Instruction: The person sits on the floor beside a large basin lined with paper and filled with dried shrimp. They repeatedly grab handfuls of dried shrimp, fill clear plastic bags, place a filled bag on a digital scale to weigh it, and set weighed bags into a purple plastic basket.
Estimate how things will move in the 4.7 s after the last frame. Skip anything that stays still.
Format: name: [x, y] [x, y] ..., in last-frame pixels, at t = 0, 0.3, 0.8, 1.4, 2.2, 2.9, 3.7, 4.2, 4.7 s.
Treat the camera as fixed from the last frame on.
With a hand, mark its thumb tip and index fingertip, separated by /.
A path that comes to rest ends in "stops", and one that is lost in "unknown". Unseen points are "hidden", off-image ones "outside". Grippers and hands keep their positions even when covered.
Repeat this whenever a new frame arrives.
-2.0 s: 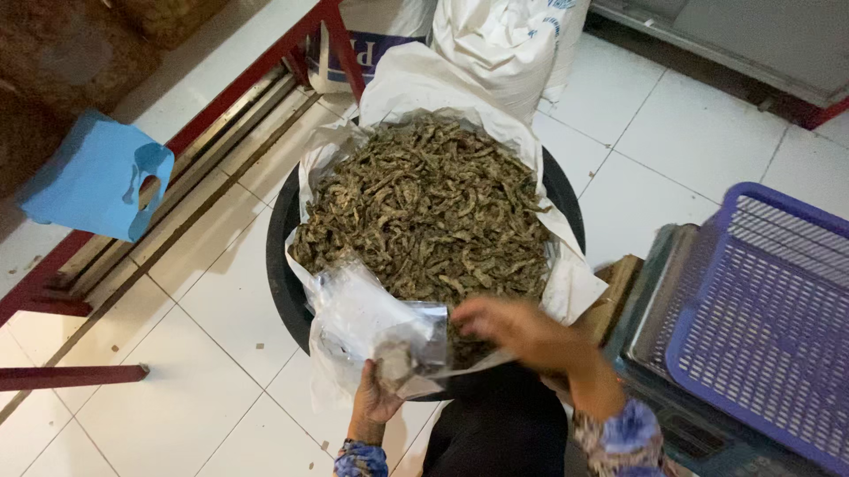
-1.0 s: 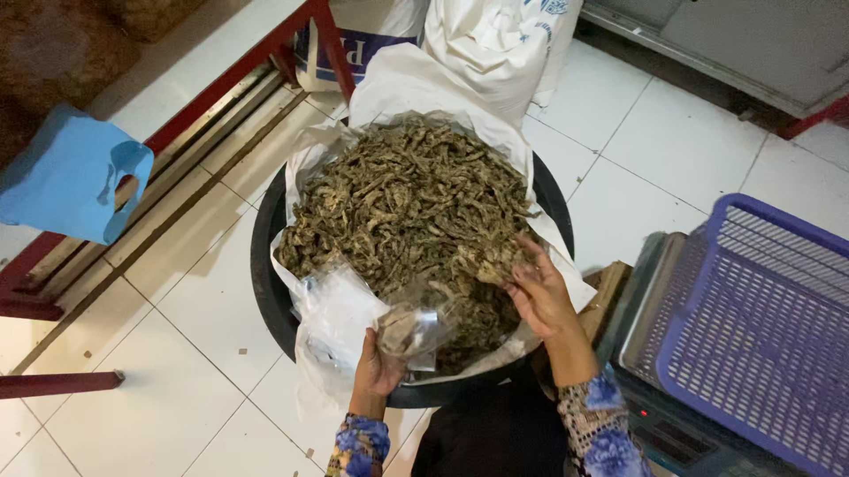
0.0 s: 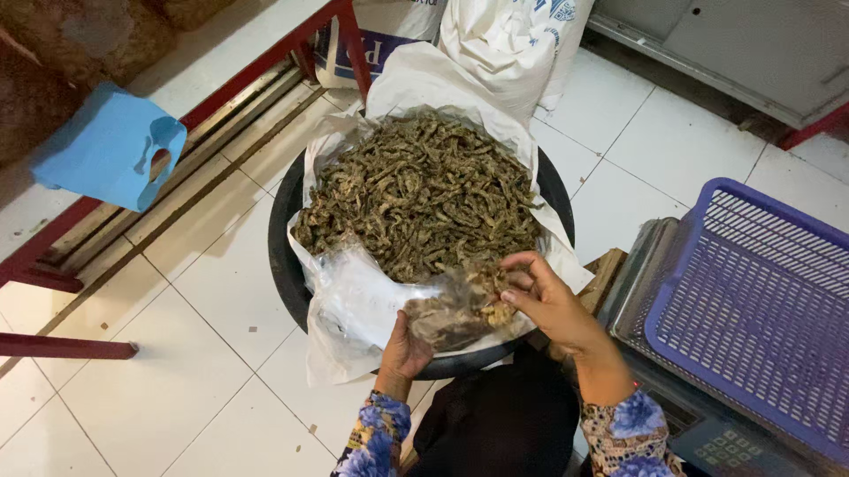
clear plastic bag: [454, 313] [457, 318] [454, 319] [452, 320] [417, 328] [395, 338] [442, 302] [467, 326] [458, 340]
handful of dried shrimp: [488, 299] [484, 315] [473, 319] hidden hidden hidden hidden hidden hidden
left hand: [400, 310]/[424, 302] [407, 318]/[430, 305] [411, 313]/[439, 303] [406, 311]/[428, 297] [369, 334]/[397, 321] [346, 344]/[381, 328] [383, 307]/[408, 289] [416, 318]/[435, 304] [398, 324]/[444, 318]
right hand: [505, 295]/[501, 272] [495, 312]/[481, 304] [485, 314]/[467, 296] [494, 331]/[489, 316] [465, 309]/[454, 281] [463, 226]/[466, 212] [525, 276]/[521, 265] [500, 317]/[490, 297] [490, 328]/[471, 320]

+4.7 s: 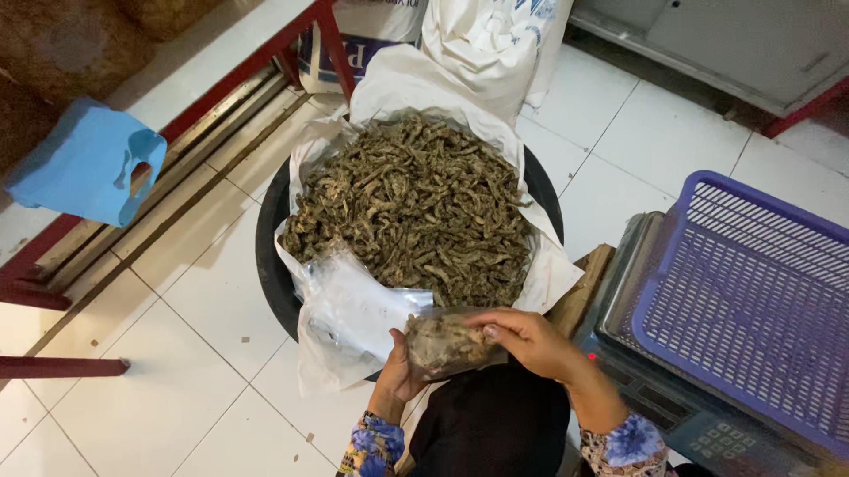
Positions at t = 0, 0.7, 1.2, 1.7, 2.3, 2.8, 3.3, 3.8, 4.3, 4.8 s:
clear plastic bag: [451, 343] [412, 356] [384, 361] [395, 349] [446, 322] [463, 339] [451, 338] [473, 355] [505, 388] [676, 444]
handful of dried shrimp: hidden hidden [446, 200] [445, 227] [525, 306] [525, 323] [503, 337] hidden hidden hidden
left hand: [391, 329]/[437, 321] [370, 343]/[408, 339] [333, 355]/[368, 339] [344, 342]/[377, 328] [386, 310]/[413, 300] [399, 331]/[424, 304] [398, 335]/[417, 311] [408, 332]/[439, 320] [458, 331]/[491, 339] [590, 348]/[640, 403]
right hand: [481, 331]/[462, 323] [425, 345]/[419, 328] [441, 206]/[444, 195] [452, 236]/[454, 225] [555, 315]/[552, 307] [558, 332]/[555, 326] [534, 346]/[533, 344] [520, 353]/[509, 334] [549, 409]/[554, 384] outside/[789, 461]

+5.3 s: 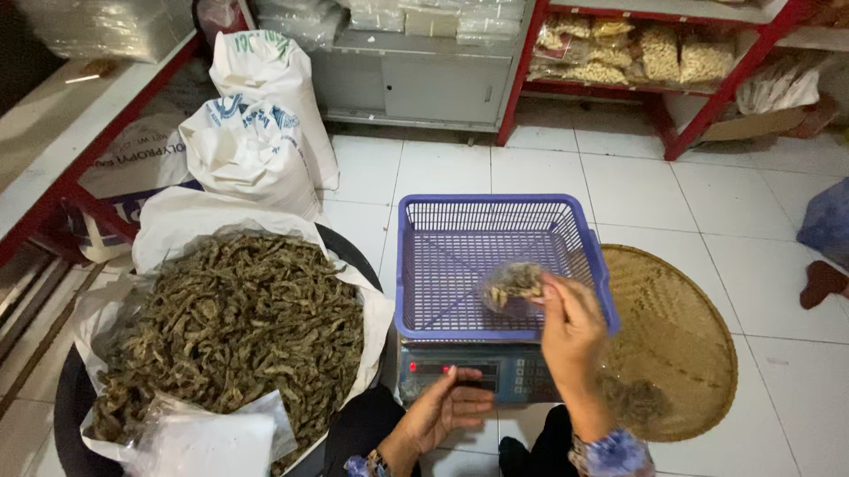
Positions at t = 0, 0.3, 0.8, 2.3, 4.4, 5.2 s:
clear plastic bag: [515, 288] [510, 307] [509, 307] [563, 300] hidden hidden
clear plastic bag: hidden hidden hidden hidden [228, 437] outside
left hand: [449, 365]/[479, 377] [446, 365]/[471, 373] [382, 378]/[397, 374] [324, 391]/[338, 383] [283, 439]/[279, 426] outside/[340, 475]
right hand: [553, 291]/[551, 277] [540, 335]/[539, 319] [593, 387]/[600, 374] [626, 298]/[628, 296] unknown

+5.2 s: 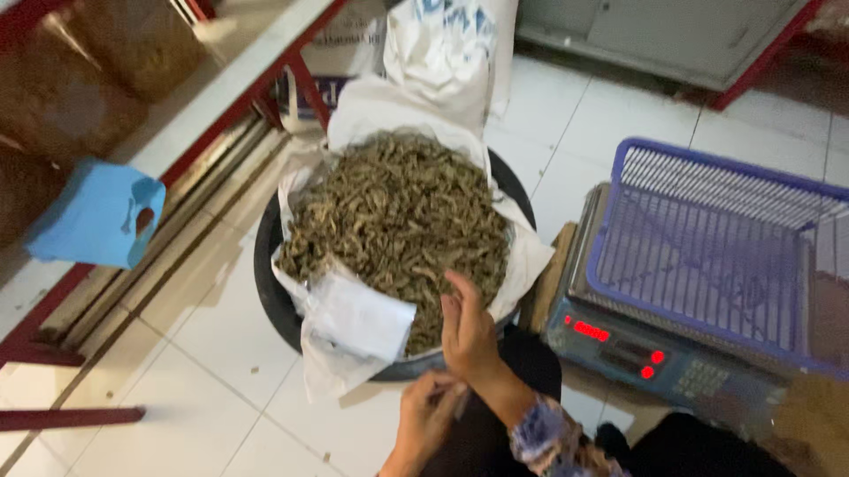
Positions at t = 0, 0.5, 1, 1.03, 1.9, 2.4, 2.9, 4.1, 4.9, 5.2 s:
clear plastic bag: [454, 392] [456, 401] [438, 381] [438, 381] [433, 290] [439, 294] [425, 355] [400, 247] [400, 270] [400, 306]
left hand: [456, 388]/[459, 381] [436, 378]/[449, 376] [449, 382]/[448, 361] [449, 384]/[448, 360] [462, 317]/[458, 314] [437, 349]/[428, 338] [361, 322]/[396, 309] [364, 283]/[374, 285] [369, 288]/[395, 287] [361, 288]/[399, 281]
right hand: [450, 298]/[454, 272] [438, 312]/[447, 285] [426, 314]/[430, 295] [422, 316]/[426, 296] [465, 306]/[453, 288] [430, 302]/[419, 283] [405, 356]/[386, 323] [445, 251]/[442, 242] [431, 274]/[432, 271] [419, 351]/[420, 318]

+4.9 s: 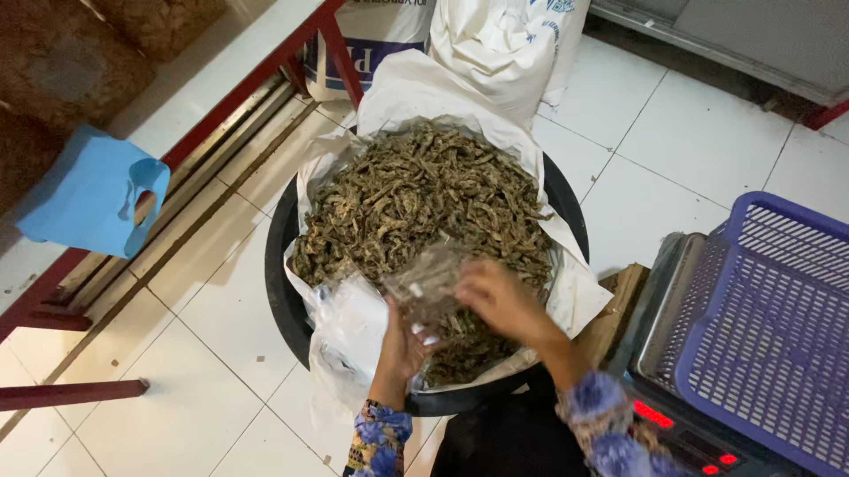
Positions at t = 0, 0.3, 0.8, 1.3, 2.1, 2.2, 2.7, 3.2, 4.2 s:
clear plastic bag: [424, 285] [421, 330] [403, 333] [404, 335] [425, 331] [417, 333] [377, 329] [387, 324] [363, 313]
left hand: [388, 299]/[416, 298] [379, 301]/[421, 292] [363, 305]/[408, 298] [363, 308]/[405, 301] [373, 304]/[407, 292] [366, 311]/[397, 297] [326, 321]/[350, 302] [340, 318]/[367, 302] [315, 315]/[335, 296]
right hand: [460, 297]/[460, 292] [440, 396]/[444, 356] [507, 276]/[508, 263] [468, 316]/[481, 302] [460, 378]/[459, 346] [441, 382]/[442, 344] [466, 289]/[457, 273] [481, 290]/[481, 277] [465, 305]/[457, 287]

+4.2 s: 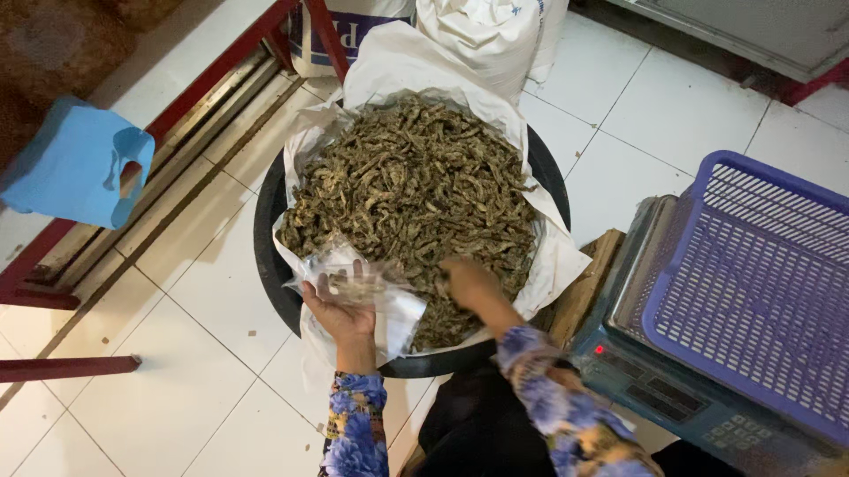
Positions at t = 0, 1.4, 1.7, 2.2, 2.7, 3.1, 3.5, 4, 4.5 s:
clear plastic bag: [353, 285] [384, 290] [401, 282] [394, 298] [360, 311] [342, 319] [361, 315] [398, 287] [419, 296]
left hand: [305, 286]/[325, 269] [334, 286]/[355, 276] [345, 276]/[365, 266] [348, 287]/[374, 271] [310, 306]/[343, 287] [293, 314]/[327, 295] [312, 305]/[344, 292] [343, 285]/[375, 265] [370, 281]/[404, 263]
right hand: [452, 277]/[444, 259] [463, 254]/[463, 247] [474, 292]/[474, 285] [405, 320]/[392, 301] [476, 253]/[466, 238] [500, 247]/[523, 210] [493, 255]/[504, 226] [520, 290]/[507, 264] [448, 324]/[436, 306]

